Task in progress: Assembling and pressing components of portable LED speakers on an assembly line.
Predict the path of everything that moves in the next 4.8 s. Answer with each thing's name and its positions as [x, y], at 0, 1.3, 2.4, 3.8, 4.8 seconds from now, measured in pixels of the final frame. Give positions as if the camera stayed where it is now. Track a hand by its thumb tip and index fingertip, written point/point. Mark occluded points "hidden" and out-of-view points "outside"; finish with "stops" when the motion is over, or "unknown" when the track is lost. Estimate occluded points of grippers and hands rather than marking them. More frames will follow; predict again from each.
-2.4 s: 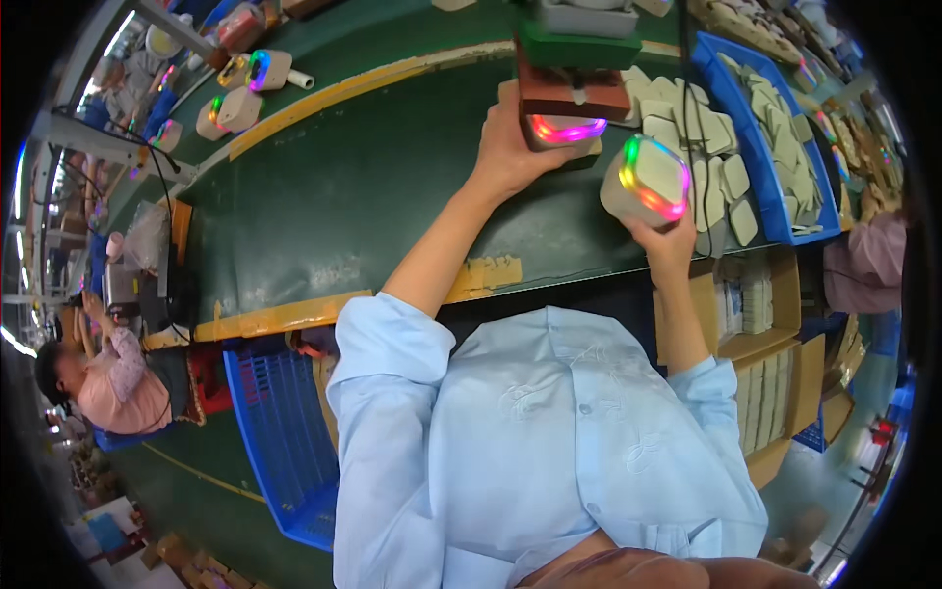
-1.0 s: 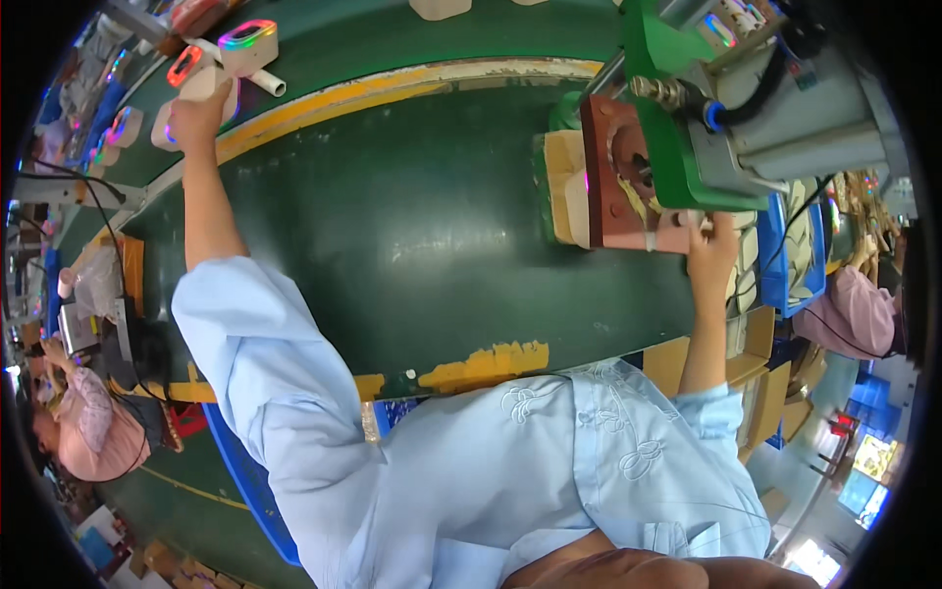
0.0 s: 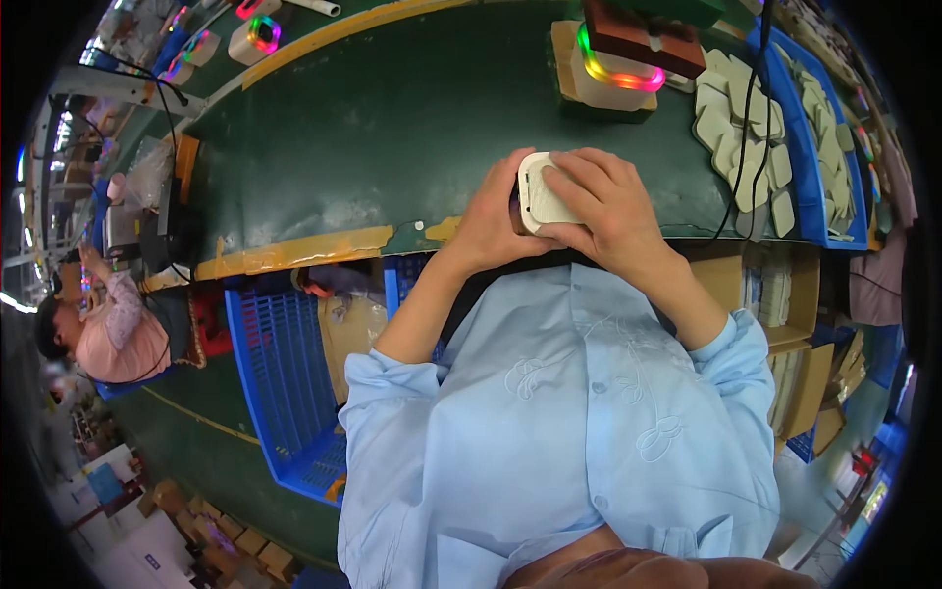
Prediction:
white LED speaker: [542, 194] [515, 156] [682, 167] hidden [620, 72]
white LED speaker: hidden hidden outside outside [534, 172]
white square cover plate: [548, 191] [557, 171] [692, 160] hidden hidden
left hand: [559, 243]/[536, 152] [531, 195]/[488, 110] [596, 137]/[560, 56] outside [551, 228]/[528, 136]
right hand: [553, 227]/[554, 173] [560, 210]/[560, 159] [651, 215]/[672, 173] [710, 107]/[715, 101] [554, 209]/[545, 160]

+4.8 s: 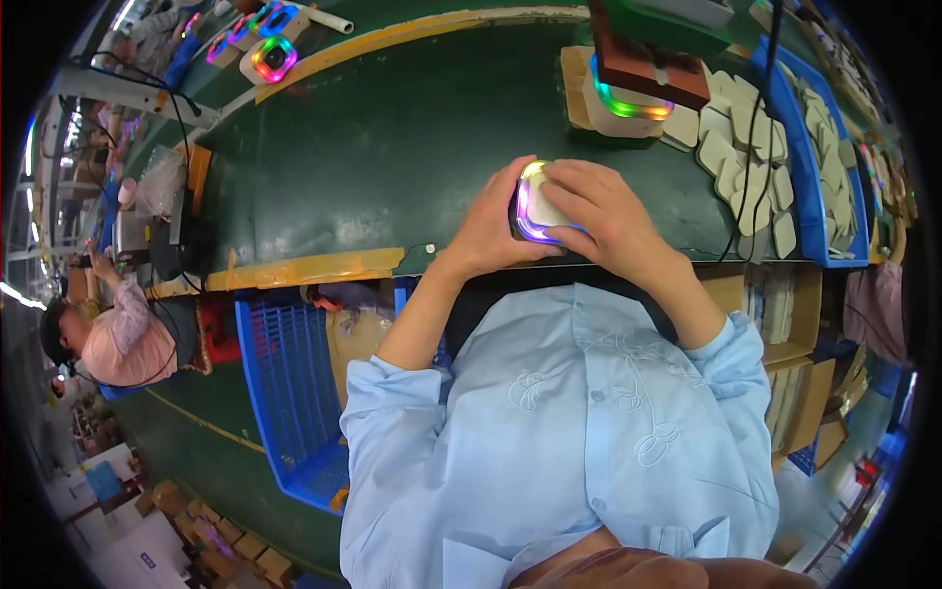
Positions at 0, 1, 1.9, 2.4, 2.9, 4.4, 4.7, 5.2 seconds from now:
white LED speaker: [626, 99] [585, 95] outside stops
white LED speaker: [542, 203] [692, 130] [611, 88] stops
white LED speaker: [269, 60] [269, 60] [269, 60] [269, 60] [269, 60] [378, 129] [526, 201] [496, 199]
white square cover plate: hidden [593, 84] outside stops
white square cover plate: [551, 200] [695, 127] hidden hidden hidden hidden hidden hidden
white square cover plate: hidden hidden [706, 144] [702, 174] [704, 186] [658, 214] [615, 230] [500, 197]
left hand: [557, 251]/[535, 160] [590, 136]/[550, 65] [341, 43]/[334, 41] [314, 28]/[313, 26] [137, 199]/[127, 192] [387, 158]/[375, 80] [519, 241]/[534, 143] [519, 244]/[482, 158]
right hand: [560, 234]/[552, 187] [674, 158]/[695, 131] [706, 134]/[713, 117] [693, 186]/[702, 161] [703, 192]/[714, 169] [691, 193]/[650, 190] [635, 211]/[600, 206] [506, 232]/[499, 175]

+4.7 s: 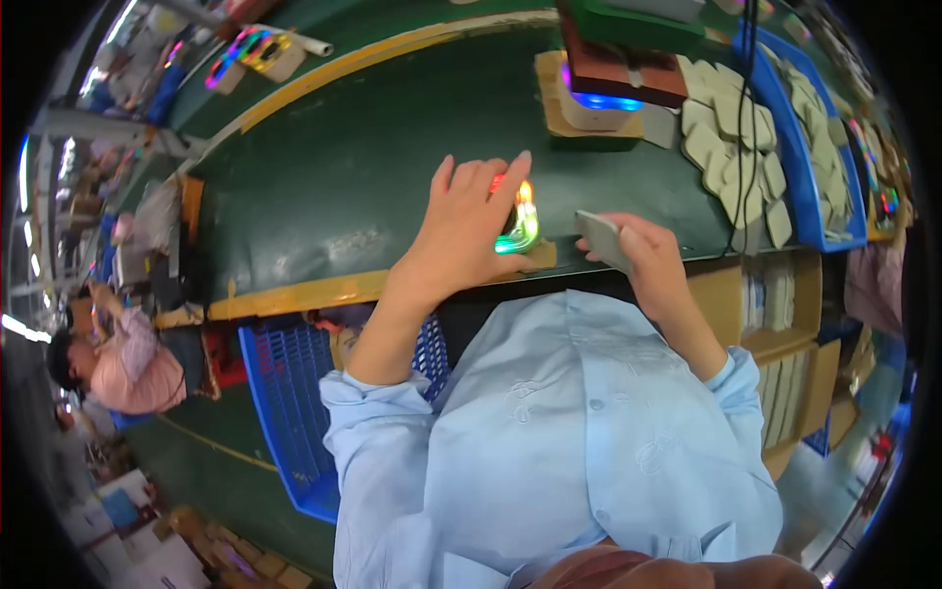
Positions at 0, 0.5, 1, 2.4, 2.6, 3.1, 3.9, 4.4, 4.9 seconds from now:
white LED speaker: [512, 218] [482, 218] [572, 233] [593, 108] [593, 108] [593, 108] [593, 108] [593, 108] [441, 111]
white LED speaker: hidden hidden [275, 63] [291, 58] [290, 61] [396, 118] [494, 226] [645, 209] [572, 92]
white square cover plate: [603, 240] [493, 216] [572, 228] hidden hidden hidden hidden hidden [437, 100]
white square cover plate: hidden hidden hidden [661, 200] [650, 185] [629, 184] [514, 219] [653, 197] hidden
left hand: [509, 258]/[514, 160] [509, 261]/[465, 178] [556, 278]/[522, 177] [310, 61]/[273, 52] [308, 62]/[273, 55] [440, 150]/[391, 89] [525, 267]/[492, 185] [562, 172]/[521, 92] [456, 131]/[406, 90]
right hand: [621, 220]/[587, 216] [494, 251]/[481, 197] [571, 288]/[588, 202] [681, 172]/[681, 152] [659, 189]/[663, 157] [622, 202]/[637, 168] [544, 265]/[511, 207] [627, 256]/[657, 197] [624, 142]/[627, 107]

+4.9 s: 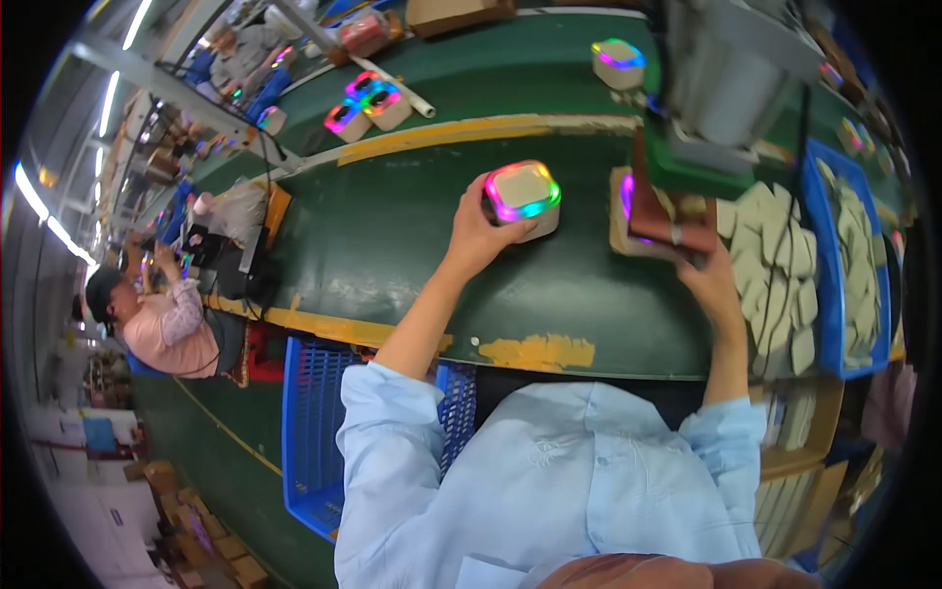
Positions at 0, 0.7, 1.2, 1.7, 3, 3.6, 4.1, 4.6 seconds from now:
white LED speaker: [523, 199] [603, 59] stops
white LED speaker: [636, 209] [639, 212] [639, 212] [639, 212] [604, 210] [594, 69] stops
white LED speaker: [386, 105] [388, 109] [479, 190] [544, 311] [696, 244] [663, 229] [635, 217] [635, 217]
white LED speaker: [347, 121] [347, 121] [347, 121] [347, 121] [347, 121] [347, 121] [368, 104] [569, 300]
white square cover plate: [521, 187] [594, 45] [594, 45] [594, 45] [594, 45] [594, 45] [594, 45] hidden
white square cover plate: hidden hidden hidden hidden [616, 211] [582, 52] stops
white square cover plate: hidden hidden [715, 265] [558, 302] [700, 232] hidden hidden hidden
white square cover plate: hidden hidden hidden hidden hidden hidden [719, 288] [690, 292]
left hand: [531, 223]/[496, 173] [406, 119]/[380, 96] [498, 223]/[473, 159] [552, 341]/[543, 267] [613, 249]/[573, 175] [470, 84]/[426, 70] [394, 102]/[359, 107] [574, 338]/[574, 257]
right hand: [673, 260]/[683, 225] [740, 258]/[742, 242] [726, 292]/[736, 268] [548, 328]/[548, 282] [682, 267]/[705, 232] [714, 250]/[709, 223] [738, 258]/[736, 252] [685, 307]/[700, 279]

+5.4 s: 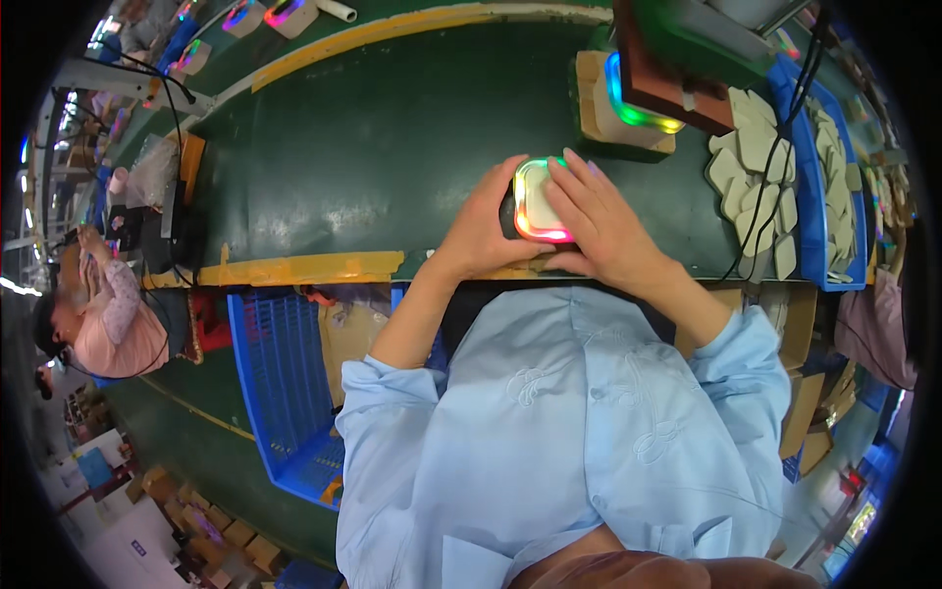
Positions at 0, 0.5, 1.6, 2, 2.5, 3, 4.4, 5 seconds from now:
white LED speaker: [633, 103] [640, 116] outside stops
white LED speaker: [546, 199] [709, 184] [622, 114] stops
white square cover plate: [549, 199] [724, 180] hidden hidden hidden hidden hidden hidden
dark translucent square ring: hidden hidden hidden hidden [396, 121] [417, 122] hidden hidden
left hand: [548, 246]/[526, 155] [649, 140]/[626, 65] [276, 56]/[263, 54] [273, 47]/[264, 50] [389, 98]/[400, 104] [417, 111]/[419, 122] [297, 18]/[287, 19] [457, 140]/[455, 127]
right hand: [557, 264]/[550, 186] [690, 214]/[714, 187] [674, 224]/[670, 213] [678, 227]/[675, 214] [680, 224]/[675, 213] [674, 224]/[671, 210] [680, 219]/[676, 206] [683, 220]/[689, 199]

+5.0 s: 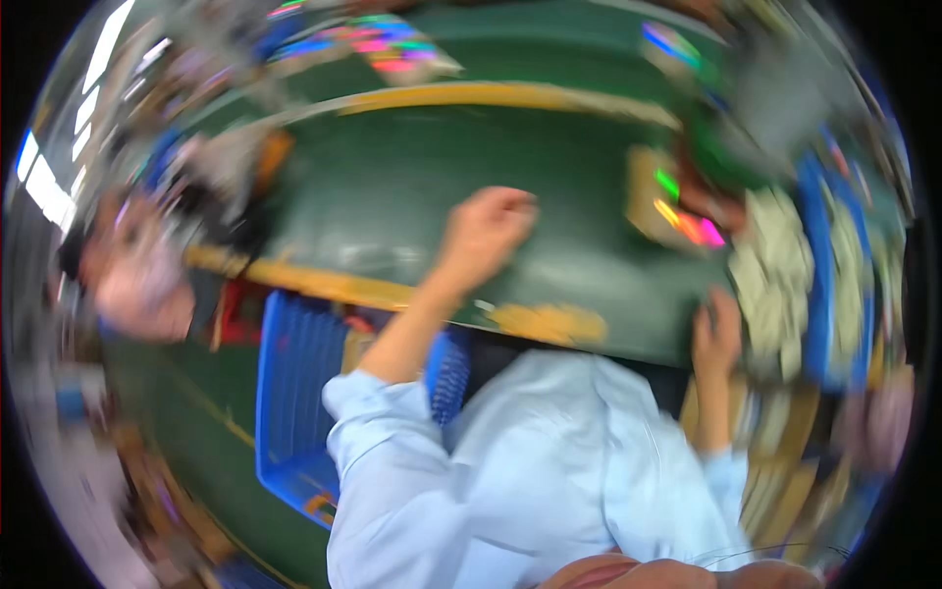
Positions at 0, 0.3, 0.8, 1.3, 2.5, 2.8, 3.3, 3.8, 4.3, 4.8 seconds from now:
white LED speaker: [681, 214] [681, 214] [681, 214] [681, 214] [681, 214] [681, 214] [674, 219] [561, 157] [542, 38] [542, 38]
white LED speaker: [409, 62] [409, 62] [410, 55] [400, 68] [570, 300] [576, 300] [727, 294] [669, 223] [651, 202] [651, 202]
white LED speaker: [376, 49] [376, 49] [376, 49] [376, 49] [376, 49] [376, 49] [376, 49] [376, 49] [396, 56] [416, 69]
white square cover plate: hidden hidden hidden hidden hidden hidden hidden [571, 145] [541, 27] [541, 27]
white square cover plate: hidden hidden hidden [745, 294] [576, 301] [579, 301] [735, 289] hidden hidden hidden
left hand: [527, 215]/[525, 202] [536, 218]/[527, 184] [425, 67]/[393, 53] [411, 74]/[388, 46] [574, 344]/[568, 263] [580, 342]/[574, 260] [674, 244]/[662, 166] [564, 187]/[541, 133] [431, 53]/[389, 55] [423, 59]/[390, 46]
right hand: [705, 312]/[713, 293] [710, 294]/[730, 270] [725, 282]/[746, 252] [736, 263]/[758, 242] [576, 340]/[578, 292] [568, 353]/[582, 285] [696, 322]/[727, 294] [687, 254]/[721, 207] [724, 309]/[732, 282] [728, 323]/[737, 298]

